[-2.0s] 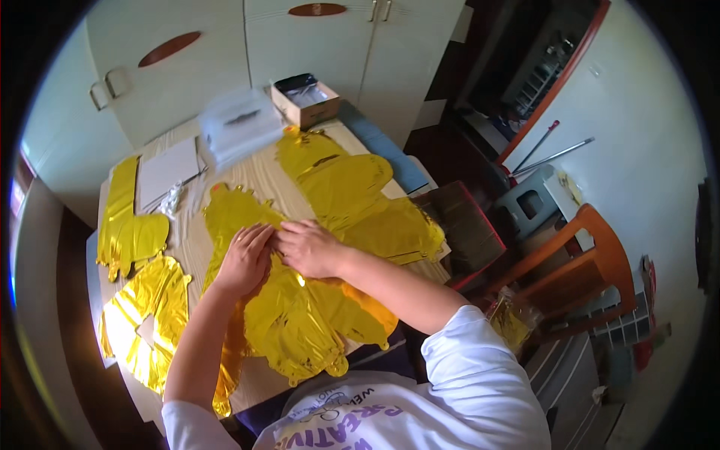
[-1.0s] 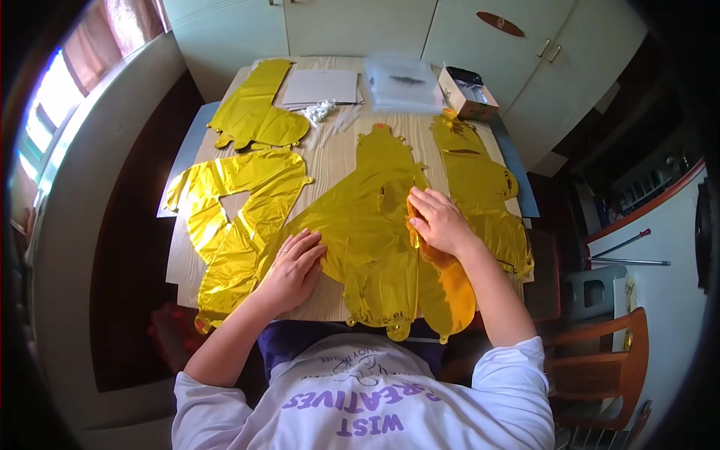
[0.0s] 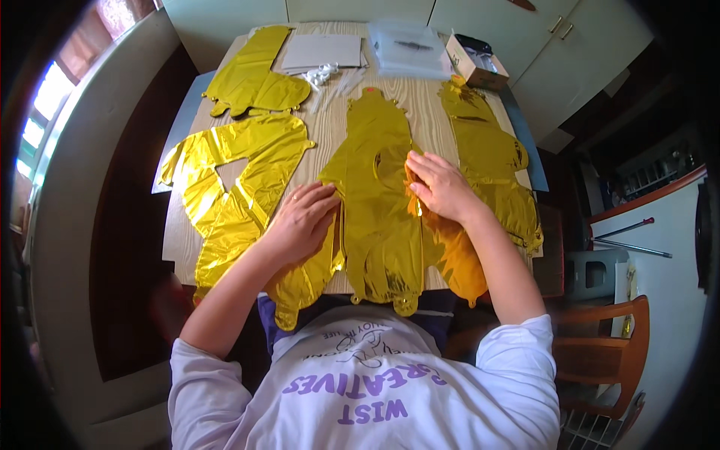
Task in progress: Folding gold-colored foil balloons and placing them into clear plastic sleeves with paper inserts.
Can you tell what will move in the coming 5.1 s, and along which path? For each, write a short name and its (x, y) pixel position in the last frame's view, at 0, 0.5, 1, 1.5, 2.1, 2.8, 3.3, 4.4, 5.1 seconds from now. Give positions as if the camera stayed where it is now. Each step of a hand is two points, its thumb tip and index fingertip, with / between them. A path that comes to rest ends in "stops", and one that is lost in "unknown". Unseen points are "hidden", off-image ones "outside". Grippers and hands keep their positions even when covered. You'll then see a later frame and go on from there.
left hand: (328, 216)/(337, 197) (327, 209)/(335, 190) (322, 203)/(331, 184) (377, 210)/(381, 167) (387, 224)/(391, 170) (386, 239)/(391, 183) (362, 215)/(380, 182) (400, 172)/(415, 160) (405, 173)/(415, 160)
right hand: (413, 184)/(411, 160) (410, 185)/(406, 160) (407, 187)/(403, 162) (407, 189)/(405, 163) (409, 189)/(409, 164) (467, 272)/(483, 273) (404, 268)/(401, 244) (396, 215)/(403, 181) (409, 304)/(416, 258)

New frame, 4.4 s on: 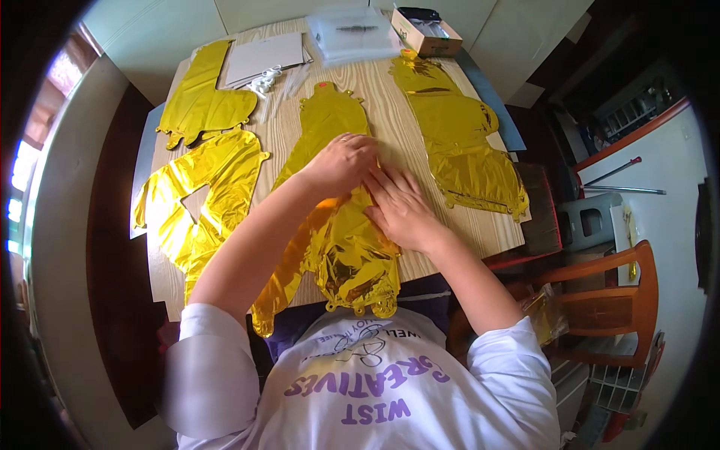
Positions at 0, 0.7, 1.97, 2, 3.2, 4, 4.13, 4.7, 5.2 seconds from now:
gold foil letter balloon: (347, 197) (345, 198) (331, 206) (330, 207) (345, 196) stops
left hand: (364, 163)/(377, 147) (370, 163)/(377, 148) (274, 303)/(275, 302) (282, 303)/(282, 301) (323, 235)/(327, 205) (308, 162)/(303, 135) (337, 197)/(316, 157) (388, 238)/(368, 186) (319, 212)/(311, 172)
right hand: (368, 209)/(369, 172) (396, 299)/(395, 250) (382, 226)/(377, 189) (382, 227)/(376, 189) (364, 245)/(356, 220) (343, 266)/(333, 240) (365, 198)/(356, 173) unknown

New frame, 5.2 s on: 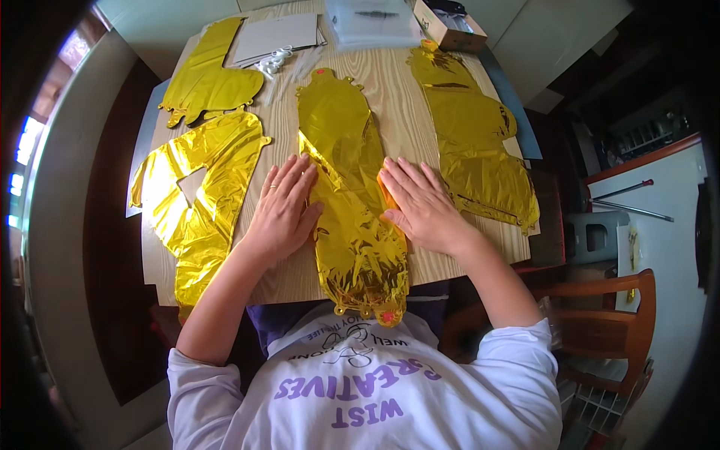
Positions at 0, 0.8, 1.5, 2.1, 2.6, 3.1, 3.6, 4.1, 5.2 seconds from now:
gold foil letter balloon: (349, 191) (351, 192) (353, 192) (352, 192) (354, 195) (355, 197) (354, 195) (354, 192) (366, 188)
left hand: (317, 205)/(311, 162) (327, 206)/(320, 161) (367, 175)/(373, 147) (378, 160)/(386, 141) (357, 135)/(365, 120) (324, 208)/(327, 191) (325, 213)/(325, 193) (320, 184)/(320, 165) (354, 233)/(337, 178)

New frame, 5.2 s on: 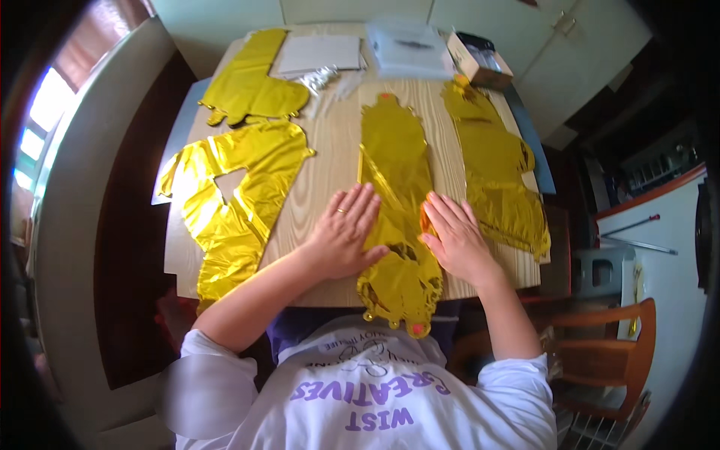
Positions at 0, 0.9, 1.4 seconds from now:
gold foil letter balloon: (398, 208) (404, 185) hidden
left hand: (384, 249)/(373, 196) (400, 259)/(404, 210) unknown
right hand: (425, 238)/(429, 204) (350, 75)/(348, 66) (350, 59)/(351, 61)

